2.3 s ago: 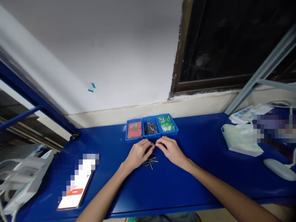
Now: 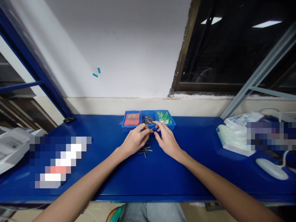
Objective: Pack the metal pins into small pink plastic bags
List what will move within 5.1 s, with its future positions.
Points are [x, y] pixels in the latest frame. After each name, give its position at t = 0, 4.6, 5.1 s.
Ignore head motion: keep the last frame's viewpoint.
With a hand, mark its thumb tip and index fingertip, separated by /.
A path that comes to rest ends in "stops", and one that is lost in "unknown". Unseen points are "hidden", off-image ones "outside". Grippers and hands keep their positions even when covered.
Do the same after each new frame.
thin metal pin: [153, 131] [146, 143] [146, 143]

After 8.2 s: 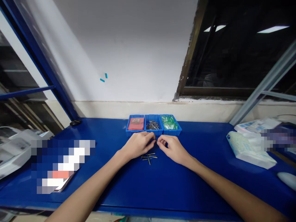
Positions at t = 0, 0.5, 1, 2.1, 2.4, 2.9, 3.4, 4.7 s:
thin metal pin: [156, 141] [156, 141] [156, 141] [157, 139] [157, 138] [159, 138] [157, 138] [157, 134]
left hand: [154, 141]/[153, 141] [154, 142]/[155, 139] [155, 142]/[156, 141] [154, 139]/[155, 139] [155, 137]/[159, 133] [158, 140]/[157, 139] [156, 136]/[156, 135] [155, 133]/[155, 131]
right hand: [159, 142]/[159, 145] [158, 143]/[158, 147] [157, 138]/[159, 146] [156, 144]/[157, 149] [157, 142]/[156, 142] [161, 137]/[160, 143] [158, 140]/[157, 142] [157, 136]/[156, 136]

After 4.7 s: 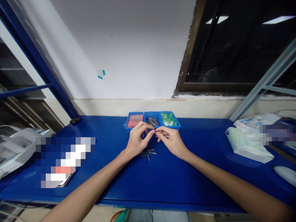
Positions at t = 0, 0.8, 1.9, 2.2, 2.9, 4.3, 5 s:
thin metal pin: hidden [149, 151] [152, 151] [152, 149] [153, 147] [156, 137] [158, 138]
left hand: [153, 130]/[153, 128] [148, 132]/[152, 130] [149, 147]/[152, 149] [150, 147]/[152, 149] [151, 148]/[153, 149] [154, 140]/[159, 135] [156, 137]/[160, 132]
right hand: [156, 132]/[154, 133] [154, 151]/[151, 148] [156, 148]/[155, 151] [156, 148]/[155, 150] [155, 149]/[155, 150] [160, 137]/[159, 140] [159, 139]/[159, 143]

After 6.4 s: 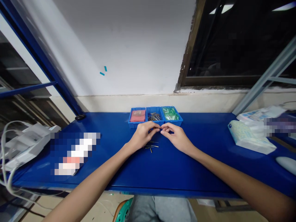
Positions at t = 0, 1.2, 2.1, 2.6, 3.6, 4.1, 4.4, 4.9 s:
thin metal pin: hidden [153, 144] [157, 135] [159, 133] [158, 130] stops
left hand: [159, 129]/[161, 129] [155, 130]/[155, 129] [156, 130]/[155, 133] [158, 132]/[156, 133] [157, 130]/[158, 130] [159, 130]/[158, 128] [159, 130]/[158, 128] [156, 129]/[161, 122]
right hand: [161, 131]/[161, 129] [156, 142]/[155, 142] [163, 134]/[162, 137] [161, 131]/[161, 135] [161, 129]/[160, 132] [159, 132]/[158, 133] [159, 131]/[159, 135] [161, 131]/[160, 133]

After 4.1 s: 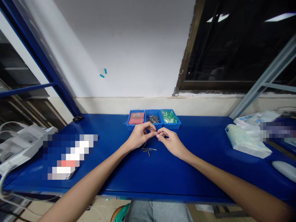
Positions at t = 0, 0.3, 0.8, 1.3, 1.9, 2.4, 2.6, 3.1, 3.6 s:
left hand: [158, 133]/[156, 131] [158, 133]/[156, 131] [155, 131]/[160, 125] [156, 132]/[158, 130] [157, 133]/[160, 132] [157, 134]/[162, 130] [156, 130]/[159, 127] [156, 132]/[157, 132] [159, 131]/[162, 132]

